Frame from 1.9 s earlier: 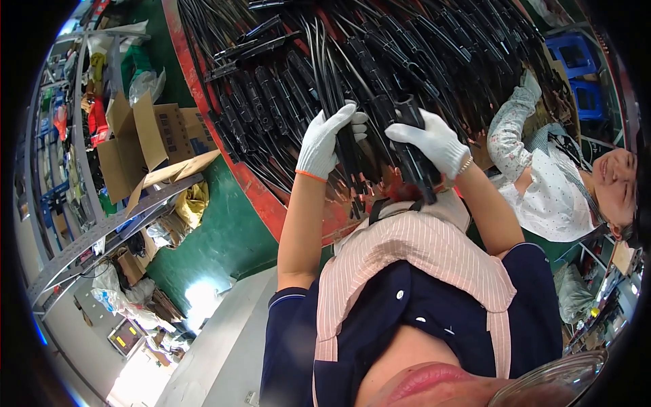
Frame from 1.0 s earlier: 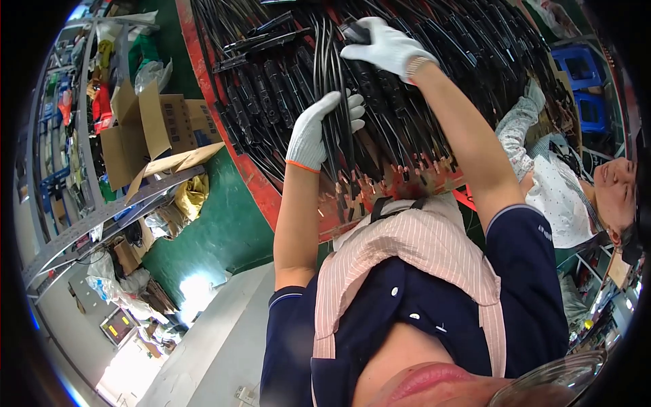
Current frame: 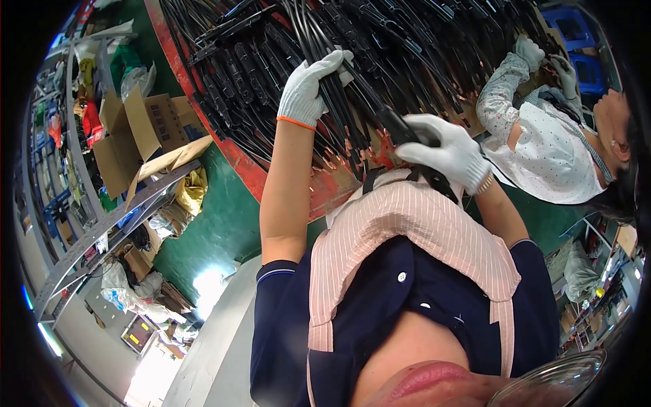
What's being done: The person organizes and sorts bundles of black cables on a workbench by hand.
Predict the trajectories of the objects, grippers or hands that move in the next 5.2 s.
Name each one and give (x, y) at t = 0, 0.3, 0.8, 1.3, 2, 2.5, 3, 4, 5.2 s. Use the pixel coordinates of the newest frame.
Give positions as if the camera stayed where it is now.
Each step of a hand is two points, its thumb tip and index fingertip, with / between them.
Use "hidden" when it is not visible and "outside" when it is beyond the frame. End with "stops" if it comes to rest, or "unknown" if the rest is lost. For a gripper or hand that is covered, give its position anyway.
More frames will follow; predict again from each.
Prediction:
bundle of black cables: (331, 79) (306, 76) (302, 82) (270, 82) (258, 74) (304, 82) (338, 89) (330, 82) (338, 73)
black plastic handle sleeve: (409, 140) (370, 121) (359, 112) (359, 113) (325, 86) hidden hidden hidden hidden
black plastic handle sleeve: hidden hidden hidden hidden hidden (235, 32) (228, 47) outside (449, 141)
black plastic handle sleeve: hidden hidden hidden hidden hidden (223, 29) (227, 31) outside (431, 144)
left hand: (334, 53)/(343, 52) (311, 57)/(320, 51) (309, 63)/(314, 64) (266, 54)/(283, 53) (250, 34)/(270, 32) (308, 64)/(316, 62) (316, 80)/(353, 68) (314, 64)/(340, 57) (342, 43)/(347, 41)
right hand: (402, 151)/(405, 122) (350, 89)/(341, 85) (337, 96)/(350, 65) (338, 105)/(346, 70) (313, 82)/(327, 57) (283, 9)/outside (264, 27)/(258, 20) outside (433, 160)/(434, 129)

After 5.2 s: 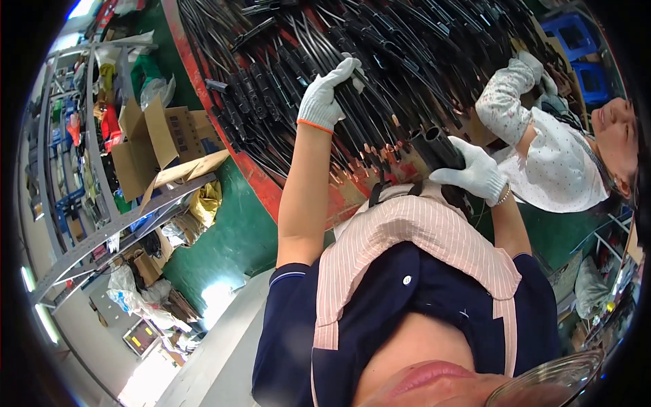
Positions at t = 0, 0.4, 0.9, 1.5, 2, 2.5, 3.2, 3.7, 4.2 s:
bundle of black cables: (346, 92) (347, 95) (315, 97) (325, 87) (325, 77) (321, 77) (326, 103) (333, 90) (332, 94)
black plastic handle sleeve: (450, 155) (421, 131) (344, 66) hidden hidden hidden hidden hidden hidden
black plastic handle sleeve: (432, 158) (407, 136) (373, 101) (364, 106) (382, 88) (347, 58) (343, 56) hidden hidden
black plastic handle sleeve: hidden hidden (386, 95) (386, 101) (405, 103) (362, 45) (396, 98) (440, 178) (441, 186)
left hand: (348, 63)/(354, 61) (350, 65)/(355, 64) (313, 72)/(326, 68) (324, 59)/(331, 58) (325, 51)/(334, 48) (318, 49)/(330, 49) (331, 85)/(336, 79) (325, 61)/(334, 58) (318, 59)/(326, 53)
right hand: (434, 174)/(436, 144) (404, 140)/(408, 130) (360, 85)/(360, 91) (365, 96)/(363, 102) (368, 76)/(356, 90) (349, 65)/(353, 46) (394, 114)/(393, 83) (445, 195)/(443, 167) (448, 207)/(442, 175)

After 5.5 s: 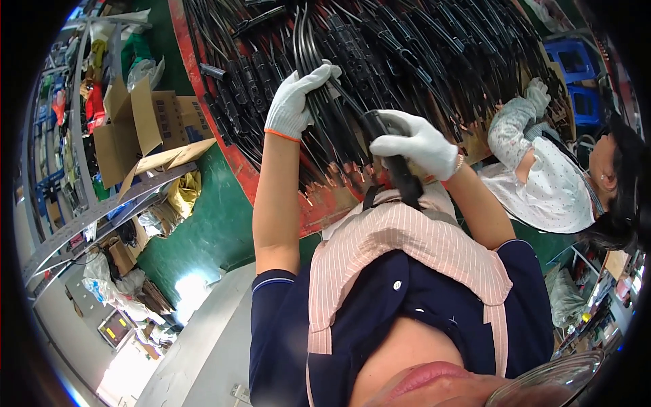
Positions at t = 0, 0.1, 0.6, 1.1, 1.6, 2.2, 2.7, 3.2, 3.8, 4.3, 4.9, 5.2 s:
bundle of black cables: (320, 97) (316, 97) (318, 93) (307, 97) (340, 95) (340, 103) (338, 104) (332, 104) (328, 100) (334, 91) (294, 102) (309, 100)
black plastic handle sleeve: (392, 158) (410, 149) (372, 113) (337, 67) hidden hidden hidden hidden hidden hidden hidden hidden
black plastic handle sleeve: hidden hidden hidden hidden outside outside outside outside (432, 125) (446, 187) (407, 160) (359, 122)
black plastic handle sleeve: hidden hidden hidden hidden outside outside outside outside (450, 112) (468, 189) (428, 142) (374, 118)
left hand: (326, 66)/(329, 63) (323, 65)/(328, 62) (322, 69)/(331, 71) (309, 68)/(319, 75) (357, 104)/(360, 108) (358, 113)/(362, 114) (355, 117)/(360, 116) (337, 105)/(347, 102) (341, 71)/(346, 74) (338, 47)/(346, 51) (305, 64)/(307, 67) (330, 72)/(325, 78)
right hand: (380, 142)/(371, 121) (385, 134)/(373, 121) (341, 104)/(353, 72) (319, 62)/(342, 38) outside outside outside outside (431, 139)/(427, 111) (455, 216)/(458, 180) (411, 166)/(394, 150) (352, 124)/(361, 111)

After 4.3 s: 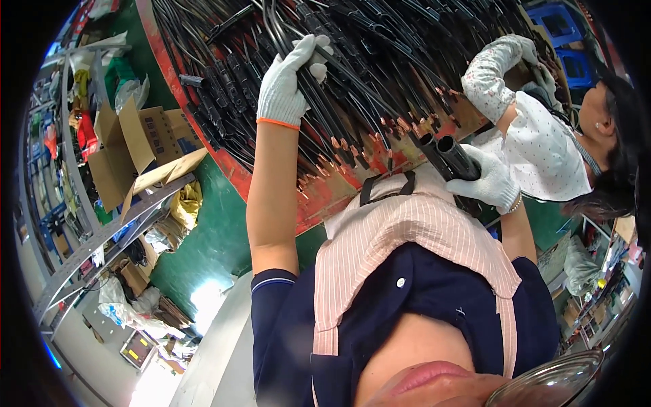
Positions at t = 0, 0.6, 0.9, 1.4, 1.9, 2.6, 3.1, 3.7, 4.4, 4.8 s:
bundle of black cables: (308, 81) (270, 99) (286, 95) (278, 102) (324, 78) (314, 76) (309, 92) (298, 95) (308, 98) (302, 90)
black plastic handle sleeve: (439, 163) (393, 139) (339, 109) (299, 54) hidden hidden hidden hidden hidden hidden
black plastic handle sleeve: (460, 161) (408, 117) (353, 102) (286, 27) (444, 152) (426, 169) (367, 107) (315, 46) hidden hidden
bunch of black plastic handle sleeves: hidden hidden hidden hidden hidden hidden hidden outside outside (323, 3)
left hand: (305, 38)/(314, 40) (275, 60)/(279, 63) (302, 64)/(299, 71) (270, 71)/(285, 69) (317, 45)/(328, 48) (309, 44)/(310, 44) (311, 60)/(317, 62) (292, 73)/(308, 75) (308, 102)/(322, 100) (303, 86)/(310, 79)
right hand: (450, 191)/(449, 154) (394, 144)/(377, 131) (331, 111)/(339, 98) (293, 52)/(311, 21) (445, 171)/(444, 143) (435, 195)/(429, 155) (348, 98)/(345, 71) (293, 41)/(294, 24) outside (351, 29)/(332, 15)

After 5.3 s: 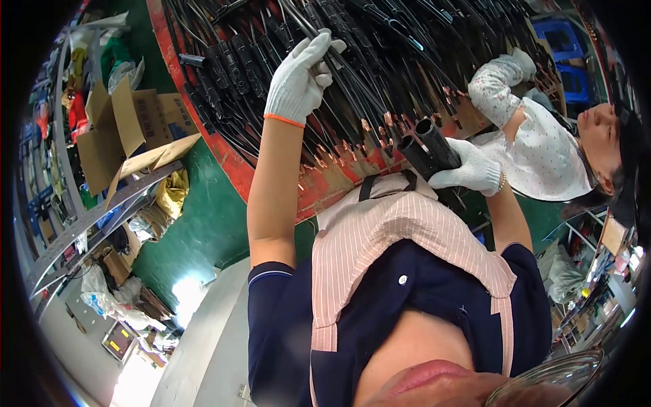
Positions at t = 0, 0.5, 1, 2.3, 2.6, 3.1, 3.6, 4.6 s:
bundle of black cables: (339, 66) (313, 66) (307, 59) (298, 42) (268, 60) (294, 74) (332, 45) (288, 48)
bunch of black plastic handle sleeves: (431, 153) (397, 137) (366, 96) (312, 46) (296, 19) (335, 54) (430, 142) (320, 95)
left hand: (321, 37)/(329, 35) (296, 41)/(305, 38) (311, 45)/(315, 48) (298, 25)/(311, 28) (265, 34)/(281, 36) (267, 41)/(290, 33) (294, 8)/(317, 5) (269, 23)/(296, 26)
right hand: (430, 183)/(420, 153) (386, 142)/(376, 138) (362, 98)/(357, 93) (315, 60)/(312, 45) (300, 29)/(306, 21) (363, 68)/(355, 46) (435, 167)/(434, 133) (323, 98)/(318, 69)

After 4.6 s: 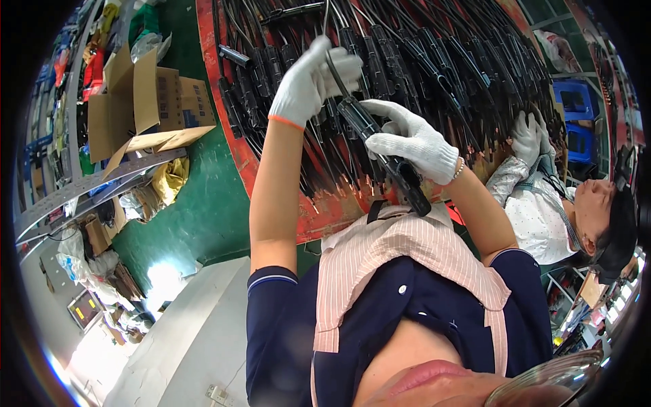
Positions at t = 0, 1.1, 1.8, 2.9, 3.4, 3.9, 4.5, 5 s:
bunch of black plastic handle sleeves: (381, 151) (320, 66) hidden hidden hidden hidden hidden hidden
left hand: (324, 46)/(348, 55) (280, 49)/(293, 49) (360, 163)/(370, 179) (325, 170)/(321, 167) (368, 153)/(358, 147) (380, 148)/(370, 139) (376, 143)/(367, 132) (482, 133)/(482, 124)
right hand: (371, 144)/(365, 109) (316, 73)/(326, 35) (316, 66)/(315, 44) (468, 137)/(474, 133) (446, 157)/(444, 157) (476, 123)/(475, 126) (466, 167)/(457, 166) (454, 147)/(461, 141)

